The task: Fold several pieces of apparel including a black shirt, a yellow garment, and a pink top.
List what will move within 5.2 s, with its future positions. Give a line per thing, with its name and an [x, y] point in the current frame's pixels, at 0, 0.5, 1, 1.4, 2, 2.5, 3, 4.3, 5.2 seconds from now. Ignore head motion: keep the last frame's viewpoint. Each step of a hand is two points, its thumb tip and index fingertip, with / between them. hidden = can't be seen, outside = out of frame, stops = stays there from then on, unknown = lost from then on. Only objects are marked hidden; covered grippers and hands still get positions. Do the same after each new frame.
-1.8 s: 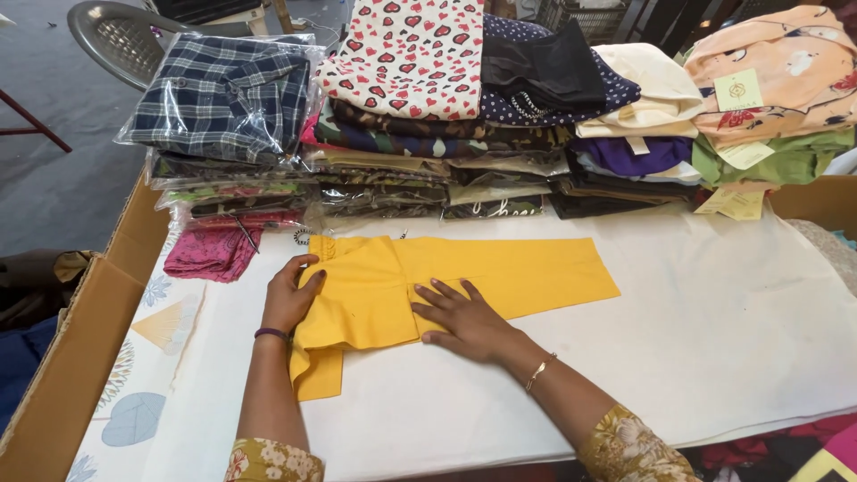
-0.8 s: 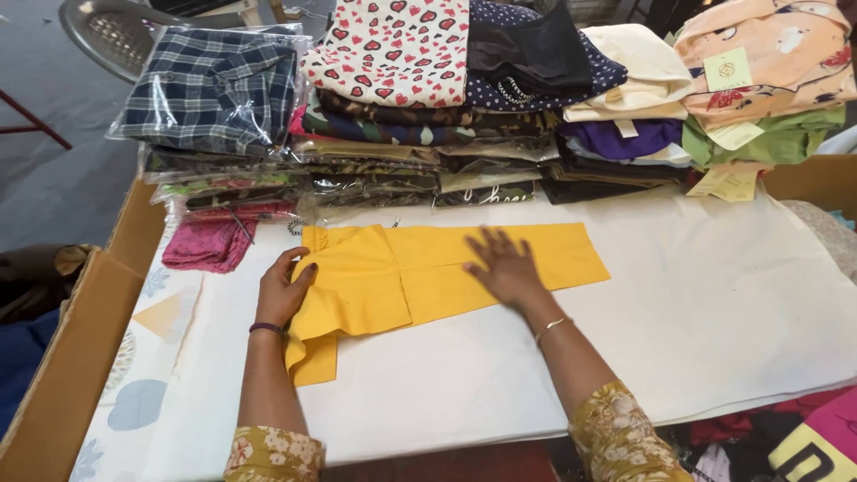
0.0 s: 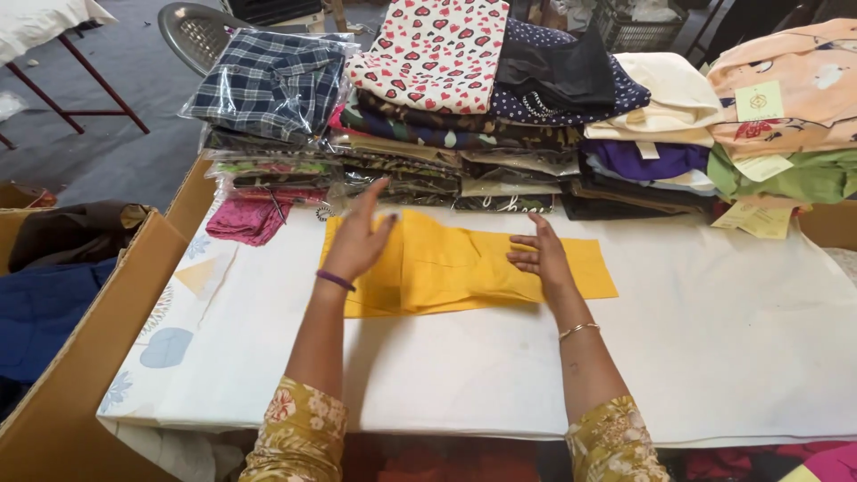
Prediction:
left hand: [395, 217]/[385, 177] [358, 259]/[334, 245] [337, 263]/[336, 233] [378, 249]/[372, 235] [450, 295]/[448, 296] [449, 288]/[446, 287] [430, 265]/[431, 257] [421, 253]/[408, 237] [413, 265]/[395, 260]
right hand: [530, 223]/[525, 214] [498, 274]/[493, 261] [552, 298]/[558, 239] [526, 316]/[521, 296] [521, 315]/[528, 303] [560, 256]/[577, 227] [551, 261]/[567, 252] [503, 247]/[510, 214] [480, 252]/[475, 258]

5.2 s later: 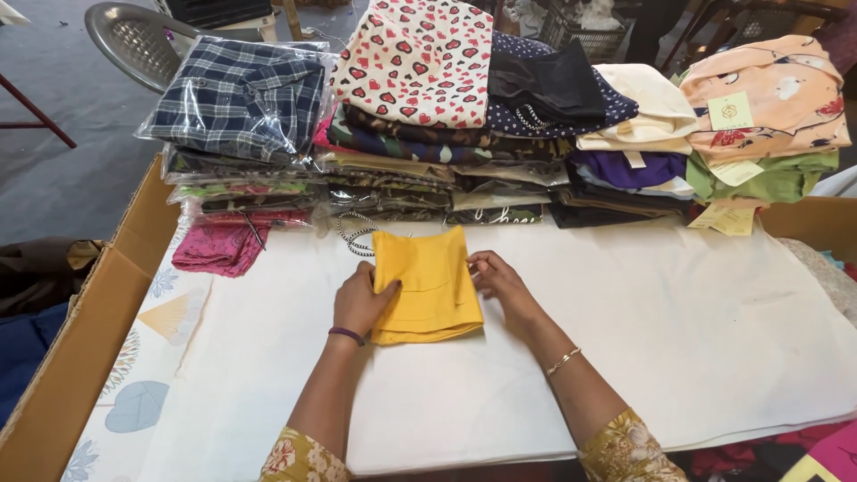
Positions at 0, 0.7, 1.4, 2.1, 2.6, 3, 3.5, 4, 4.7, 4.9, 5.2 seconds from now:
yellow trousers: [426, 285] [440, 254] [611, 66] [433, 63] stops
pink printed top: [826, 459] [826, 459] hidden hidden hidden hidden [486, 299] [481, 301] [449, 335] [454, 321] [452, 351]
left hand: [399, 283]/[377, 278] [436, 303]/[439, 264] [440, 308]/[442, 286] [440, 314]/[443, 295] [438, 309]/[443, 294] [441, 303]/[445, 289] [423, 274]/[436, 264] [416, 277]/[415, 273] [364, 251]/[345, 241] [462, 392]/[468, 347] [319, 336]/[321, 303]
right hand: [470, 267]/[463, 273] [458, 277]/[447, 264] [524, 118]/[570, 78] [395, 197]/[398, 154] unknown

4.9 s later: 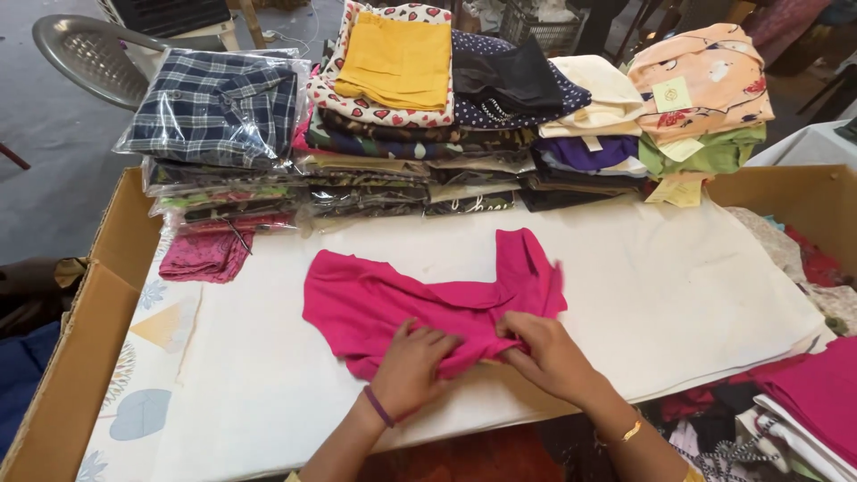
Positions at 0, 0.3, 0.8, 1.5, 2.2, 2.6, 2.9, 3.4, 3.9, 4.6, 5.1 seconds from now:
pink printed top: [431, 311] [425, 334] [444, 422] [445, 276] [426, 338] [427, 339] [428, 325] [423, 333] [428, 332] stops
left hand: [446, 378]/[449, 335] [303, 337]/[302, 305] [276, 420]/[306, 385] [282, 336]/[296, 319] [266, 252]/[260, 262] [282, 245]/[274, 250] [282, 225]/[274, 229] [279, 240]/[282, 246] [293, 243]/[294, 240] [300, 245]/[307, 238] [271, 251]/[273, 242]
right hand: [500, 356]/[502, 334] [548, 370]/[539, 355] [627, 385]/[594, 358] [625, 302]/[608, 286] [521, 238]/[523, 227] [525, 225]/[531, 220] [533, 214]/[540, 211] [530, 218]/[533, 212] [531, 220]/[534, 215] [537, 219]/[535, 215] [564, 238]/[560, 234]

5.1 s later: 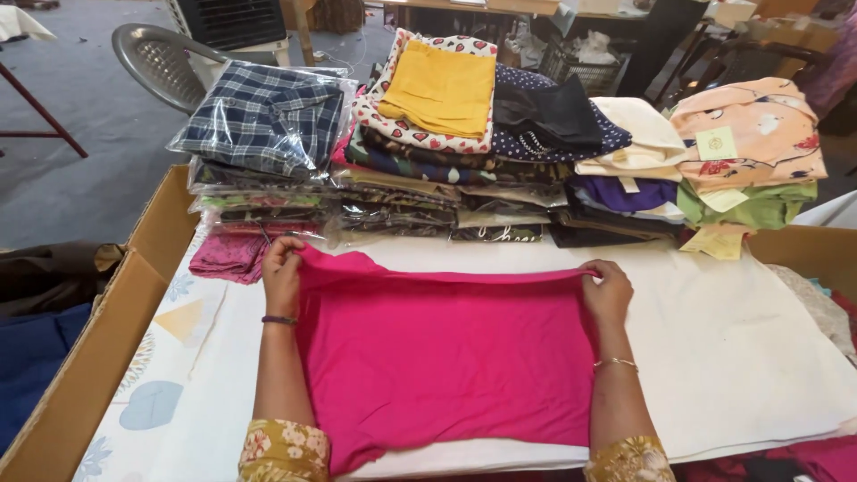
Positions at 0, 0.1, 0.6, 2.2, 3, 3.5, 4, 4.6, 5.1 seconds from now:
pink printed top: [445, 355] [441, 363] [444, 371] [428, 361] [426, 365] [424, 365] [421, 357] [452, 355] [449, 323]
left hand: [301, 257]/[304, 248] [298, 263]/[307, 261] [305, 287]/[298, 294] unknown
right hand: [586, 273]/[582, 269] [586, 284]/[584, 281] [567, 288]/[576, 279] [563, 284]/[571, 277] [561, 288]/[568, 280] [561, 287]/[568, 279] [557, 284]/[565, 274] [539, 441]/[526, 404] [604, 319]/[601, 305]

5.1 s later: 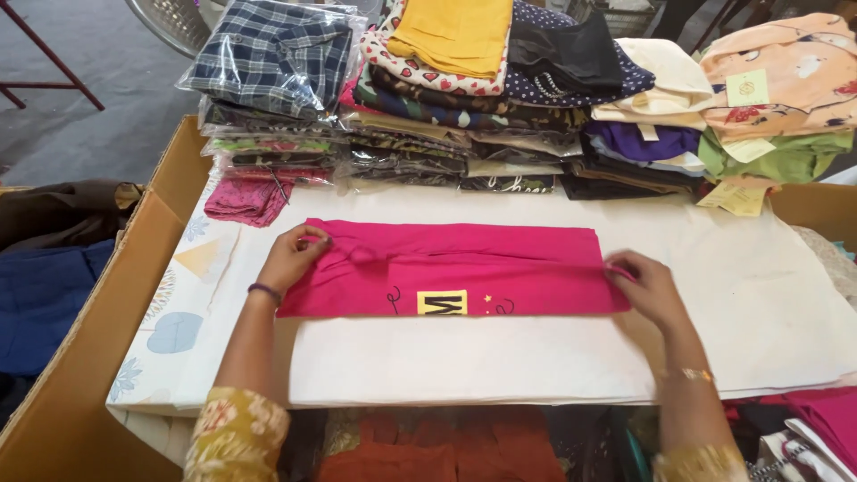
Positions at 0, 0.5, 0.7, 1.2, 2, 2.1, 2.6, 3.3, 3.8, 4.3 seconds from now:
pink printed top: [453, 272] [456, 269] [450, 270] [455, 272] [454, 271] [452, 270] [444, 274] [449, 272] [411, 275] [391, 267]
left hand: [328, 245]/[329, 244] [313, 275]/[313, 249] [388, 252]/[381, 222] [391, 248]/[371, 224] [333, 227]/[329, 217] [368, 236]/[363, 218] [347, 251]/[327, 228] [326, 236]/[306, 220] [333, 233]/[362, 225] [341, 241]/[328, 208]
right hand: [609, 273]/[607, 260] [593, 265]/[601, 243] [513, 264]/[523, 229] [561, 259]/[580, 237] [565, 256]/[584, 236] [548, 257]/[566, 230] [543, 262]/[560, 241] [575, 261]/[610, 257] [480, 245]/[482, 211] [472, 234]/[472, 218]

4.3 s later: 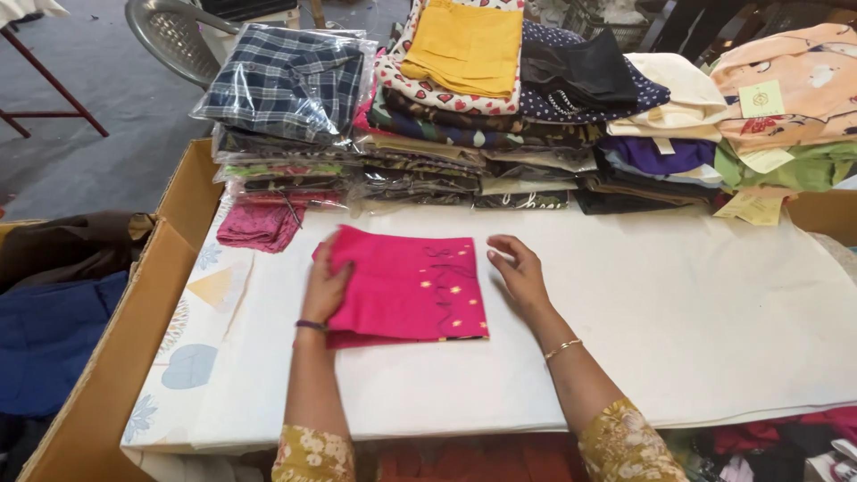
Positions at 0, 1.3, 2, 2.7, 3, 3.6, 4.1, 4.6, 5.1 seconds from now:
pink printed top: [406, 287] [378, 298] [384, 297] [381, 297] [381, 296] [382, 297] [379, 293] [418, 249] [543, 189]
left hand: [354, 262]/[341, 229] [402, 276]/[389, 243] [361, 271]/[332, 249] [395, 269]/[382, 242] [355, 268]/[333, 250] [367, 271]/[349, 249] [433, 346]/[416, 281] [435, 253]/[445, 214] [406, 256]/[389, 219]
right hand: [487, 251]/[486, 235] [423, 312]/[428, 267] [439, 290]/[448, 261] [414, 298]/[423, 255] [412, 306]/[425, 263] [414, 312]/[416, 270] [447, 284]/[445, 263] [414, 302]/[424, 259] [439, 180]/[473, 134]

